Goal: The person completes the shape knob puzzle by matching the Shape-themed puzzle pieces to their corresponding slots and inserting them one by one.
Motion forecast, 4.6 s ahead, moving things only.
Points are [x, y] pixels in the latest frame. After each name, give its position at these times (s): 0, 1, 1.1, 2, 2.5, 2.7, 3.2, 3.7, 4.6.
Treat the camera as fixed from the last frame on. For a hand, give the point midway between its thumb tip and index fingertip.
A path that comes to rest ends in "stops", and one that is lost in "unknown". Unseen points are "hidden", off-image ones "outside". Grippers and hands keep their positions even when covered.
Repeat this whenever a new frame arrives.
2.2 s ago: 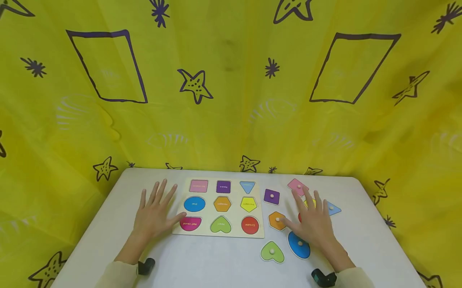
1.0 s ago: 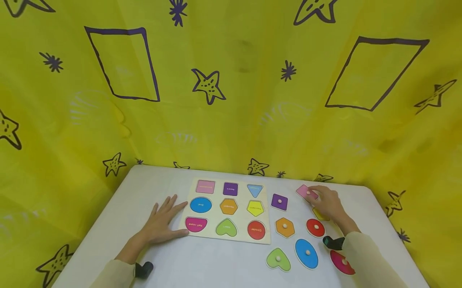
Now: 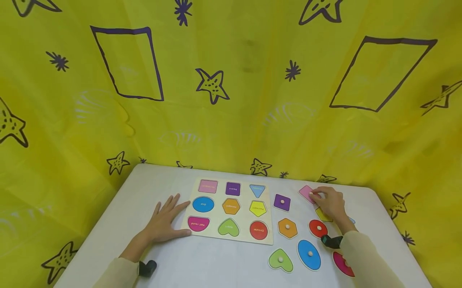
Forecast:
pink rectangle puzzle piece: [310, 194] [294, 186] [290, 184] [243, 178] [225, 178] [219, 180] [210, 186] stops
right hand: [315, 195] [300, 185] [295, 183] [248, 178] [228, 178] [222, 180] [214, 185] stops

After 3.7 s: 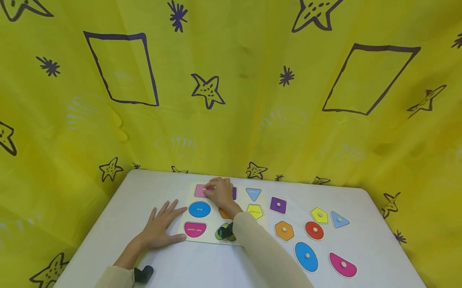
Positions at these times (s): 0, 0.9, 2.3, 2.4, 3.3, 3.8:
right hand: [207, 190] [207, 190] [278, 199] [279, 201] [282, 205] [281, 205]

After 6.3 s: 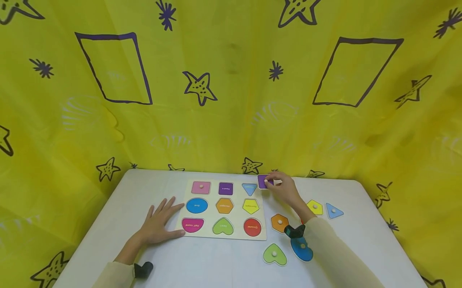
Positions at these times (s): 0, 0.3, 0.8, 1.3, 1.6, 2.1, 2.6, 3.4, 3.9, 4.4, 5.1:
purple square puzzle piece: [266, 182] [253, 180] [236, 181] [227, 187] stops
right hand: [269, 182] [257, 181] [239, 182] [230, 187] [228, 188] [228, 189] [228, 189] [249, 186] [284, 191] [313, 196] [335, 207]

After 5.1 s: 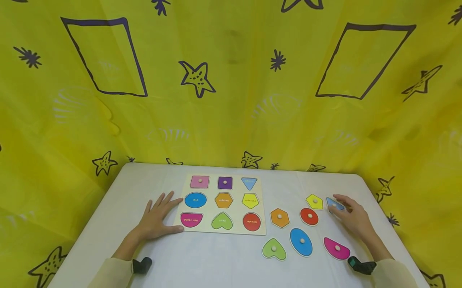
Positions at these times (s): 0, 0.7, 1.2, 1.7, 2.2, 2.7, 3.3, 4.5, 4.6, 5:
light blue triangle puzzle piece: [334, 206] [334, 206] [334, 206] [334, 206] [333, 200] [329, 187] [304, 176] [255, 176] [253, 178] [250, 182]
right hand: [335, 202] [338, 206] [339, 206] [339, 206] [339, 199] [334, 186] [311, 176] [260, 177] [258, 179] [255, 182]

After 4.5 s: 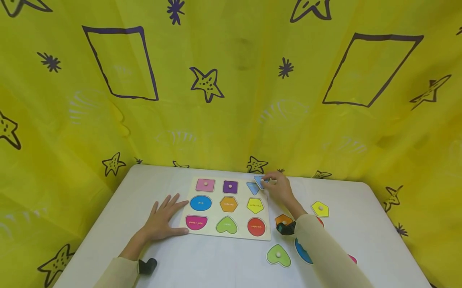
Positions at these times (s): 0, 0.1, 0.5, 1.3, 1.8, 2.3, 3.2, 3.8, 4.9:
light blue triangle puzzle piece: [261, 181] [259, 182] [256, 186] stops
right hand: [266, 182] [264, 183] [260, 186] [258, 188] [258, 188] [258, 187] [282, 198] [304, 223] [311, 250]

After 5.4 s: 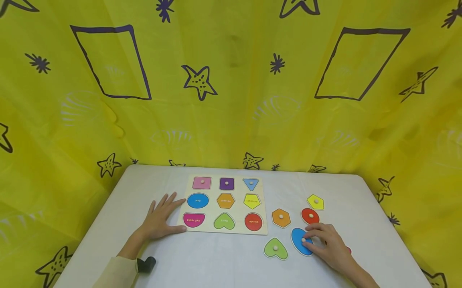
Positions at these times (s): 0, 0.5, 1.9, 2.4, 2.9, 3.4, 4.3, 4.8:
blue oval puzzle piece: [302, 242] [303, 238] [265, 192] [241, 185] [221, 188] [205, 194] [198, 201] [198, 200]
right hand: [307, 242] [305, 239] [268, 192] [245, 184] [223, 187] [207, 193] [200, 200] [200, 200]

